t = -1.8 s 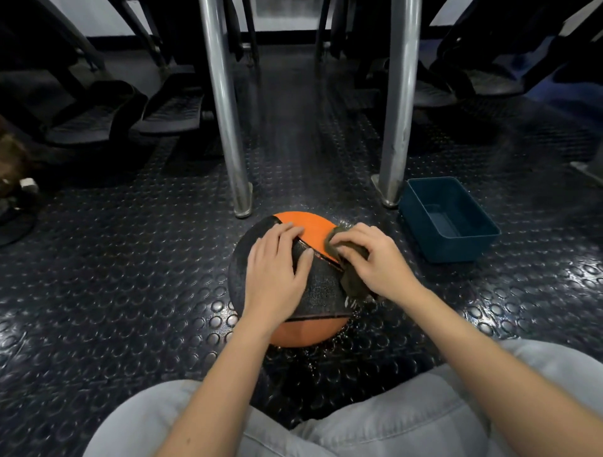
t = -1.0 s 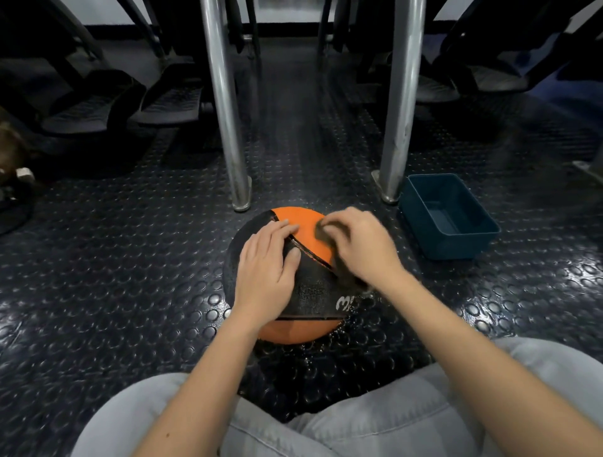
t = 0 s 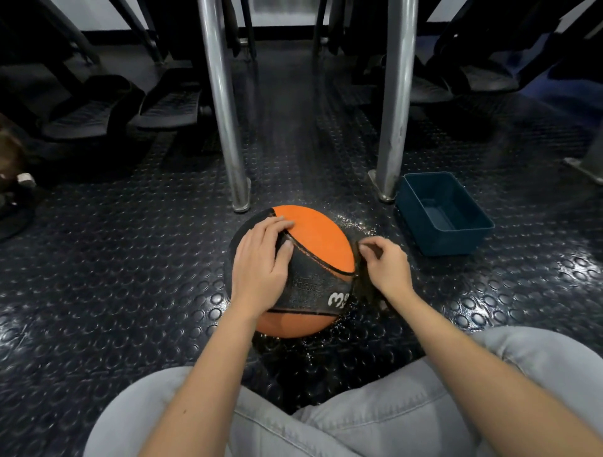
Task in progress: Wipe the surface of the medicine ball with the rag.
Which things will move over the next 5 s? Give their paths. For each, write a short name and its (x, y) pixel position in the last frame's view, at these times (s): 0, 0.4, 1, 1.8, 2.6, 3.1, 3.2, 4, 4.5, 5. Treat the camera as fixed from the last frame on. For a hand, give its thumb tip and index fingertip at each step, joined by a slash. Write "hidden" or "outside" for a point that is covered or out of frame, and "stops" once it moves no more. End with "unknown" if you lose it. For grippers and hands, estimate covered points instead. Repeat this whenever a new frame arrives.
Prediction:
orange and black medicine ball: (290, 271) (290, 266) (291, 273) (293, 287) (294, 288) (301, 287) (299, 282) (307, 265) (302, 264) (291, 259)
dark olive rag: (367, 275) (358, 270) (324, 267) (362, 261) (368, 265) (372, 257) (366, 263) (375, 261) (377, 266) (367, 269)
left hand: (289, 239)/(292, 219) (285, 233)/(289, 216) (296, 235)/(281, 216) (298, 228)/(285, 225) (296, 231)/(299, 220) (307, 233)/(306, 222) (289, 219)/(280, 214) (311, 237)/(313, 210) (316, 223)/(287, 206) (287, 211)/(269, 198)
right hand: (363, 241)/(357, 238) (353, 243)/(346, 239) (313, 243)/(307, 238) (347, 234)/(342, 229) (358, 233)/(351, 229) (362, 224)/(355, 218) (349, 229)/(341, 225) (374, 233)/(365, 226) (371, 240)/(363, 235) (363, 249)/(356, 243)

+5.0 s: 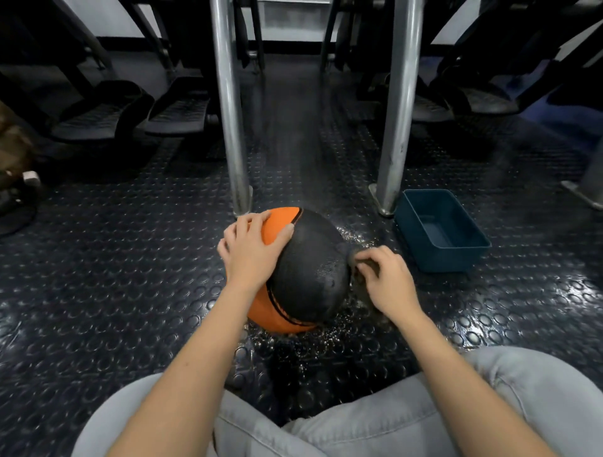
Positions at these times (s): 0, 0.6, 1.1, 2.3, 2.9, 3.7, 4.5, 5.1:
orange and black medicine ball: (289, 269) (289, 269) (293, 264) (285, 262) (285, 260) (286, 260) (281, 262) (278, 262)
dark olive rag: (364, 283) (365, 250) (326, 276) (329, 272) (344, 261) (341, 265) (314, 277) (343, 264)
left hand: (288, 222)/(271, 208) (296, 238)/(288, 209) (301, 228)/(301, 210) (296, 231)/(282, 211) (297, 228)/(281, 210) (299, 228)/(280, 212) (294, 229)/(286, 214) (290, 233)/(280, 218)
right hand: (361, 263)/(355, 257) (362, 230)/(351, 219) (335, 278)/(322, 273) (327, 258)/(319, 248) (342, 240)/(336, 230) (341, 244)/(337, 235) (313, 266)/(306, 257) (344, 242)/(339, 233)

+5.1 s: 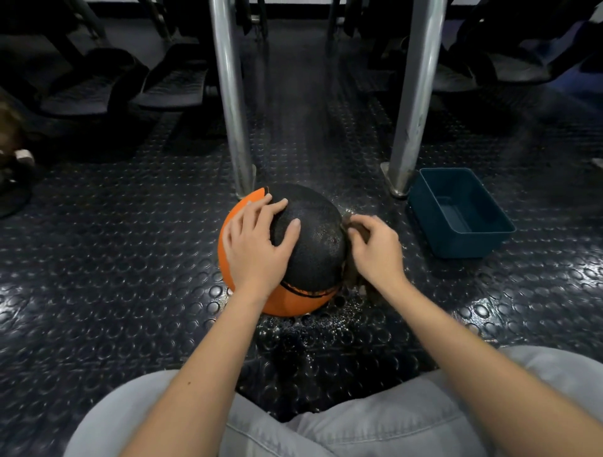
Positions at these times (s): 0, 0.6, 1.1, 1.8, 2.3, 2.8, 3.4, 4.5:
orange and black medicine ball: (283, 250) (280, 251) (281, 250) (278, 252) (281, 253) (289, 251) (288, 250) (292, 262)
dark olive rag: (354, 251) (323, 260) (350, 260) (336, 235) (358, 239) (354, 251) (333, 268) (365, 253)
left hand: (296, 218)/(285, 200) (287, 220)/(277, 202) (289, 219)/(279, 200) (285, 217)/(275, 199) (291, 221)/(280, 202) (315, 223)/(301, 206) (307, 218)/(295, 202) (311, 248)/(302, 234)
right hand: (355, 227)/(350, 217) (322, 246)/(314, 236) (351, 235)/(346, 225) (348, 222)/(335, 206) (373, 223)/(362, 205) (361, 227)/(349, 213) (341, 243)/(329, 232) (368, 231)/(357, 218)

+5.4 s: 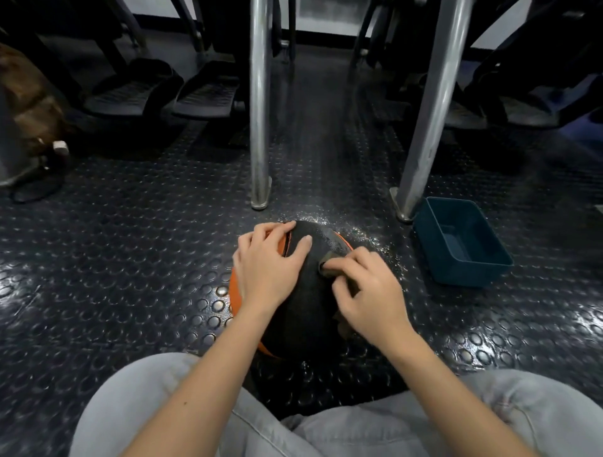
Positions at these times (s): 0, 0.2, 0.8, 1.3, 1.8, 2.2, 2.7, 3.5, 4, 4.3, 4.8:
orange and black medicine ball: (298, 290) (303, 292) (299, 294) (300, 295) (300, 294) (299, 295) (298, 294) (301, 295) (303, 293) (301, 293) (310, 293)
dark olive rag: (341, 287) (368, 283) (370, 283) (378, 268) (347, 288) (344, 267) (364, 281) (366, 284) (376, 281) (368, 282) (392, 289)
left hand: (306, 233)/(293, 218) (318, 235)/(306, 219) (310, 240)/(305, 223) (310, 242)/(305, 225) (310, 241)/(305, 224) (309, 242)/(305, 226) (309, 242)/(304, 225) (314, 241)/(309, 225) (320, 240)/(318, 226) (317, 237)/(315, 224) (331, 240)/(327, 224)
right hand: (339, 273)/(324, 266) (368, 254)/(356, 243) (370, 262)/(354, 251) (386, 244)/(373, 234) (350, 255)/(333, 245) (348, 261)/(332, 250) (355, 253)/(339, 243) (363, 259)/(347, 250) (373, 254)/(357, 244) (364, 255)/(347, 248) (389, 260)/(373, 252)

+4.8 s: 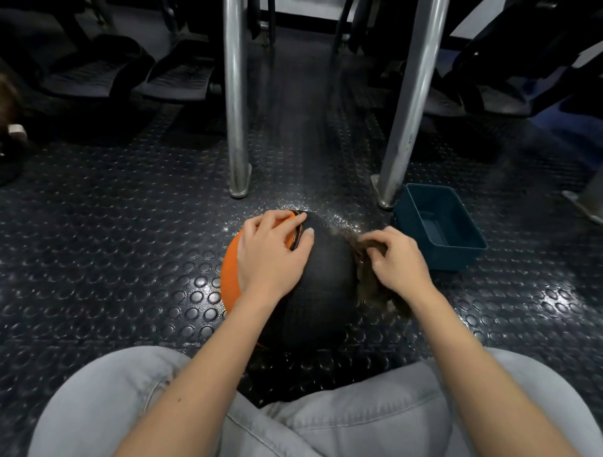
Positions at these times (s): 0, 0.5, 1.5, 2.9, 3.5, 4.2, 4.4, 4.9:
orange and black medicine ball: (289, 281) (281, 281) (286, 280) (283, 280) (291, 277) (280, 267) stops
dark olive rag: (371, 274) (351, 244) (368, 265) (343, 252) (376, 252) (343, 262) (362, 236) (339, 249)
left hand: (309, 226)/(306, 210) (292, 228)/(291, 212) (303, 225)/(300, 212) (298, 227)/(297, 212) (296, 219)/(298, 208) (296, 221)/(281, 204) (292, 221)/(281, 202) (294, 232)/(289, 211)
right hand: (368, 246)/(352, 237) (353, 223)/(341, 210) (361, 241)/(342, 235) (345, 235)/(325, 219) (375, 236)/(351, 225) (345, 243)/(328, 233) (375, 226)/(355, 215) (348, 230)/(323, 224)

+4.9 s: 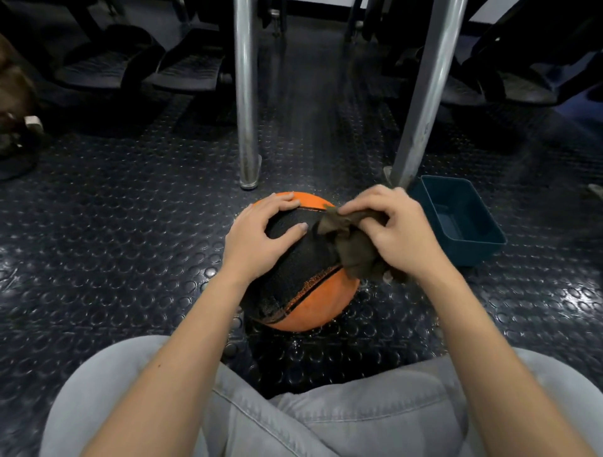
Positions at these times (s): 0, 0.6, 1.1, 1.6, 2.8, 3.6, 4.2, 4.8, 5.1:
dark olive rag: (352, 241) (369, 252) (375, 244) (363, 238) (346, 236) (343, 240) (330, 250) (351, 248) (388, 220)
left hand: (306, 222)/(301, 201) (305, 218)/(301, 197) (306, 223)/(303, 200) (302, 223)/(299, 200) (306, 225)/(303, 202) (311, 229)/(308, 206) (308, 212)/(302, 195) (316, 215)/(311, 198) (310, 217)/(306, 198)
right hand: (362, 221)/(336, 215) (376, 231)/(351, 224) (386, 229)/(366, 217) (371, 221)/(353, 205) (365, 218)/(337, 208) (357, 226)/(328, 222) (347, 249)/(320, 242) (365, 237)/(341, 226) (402, 213)/(383, 194)

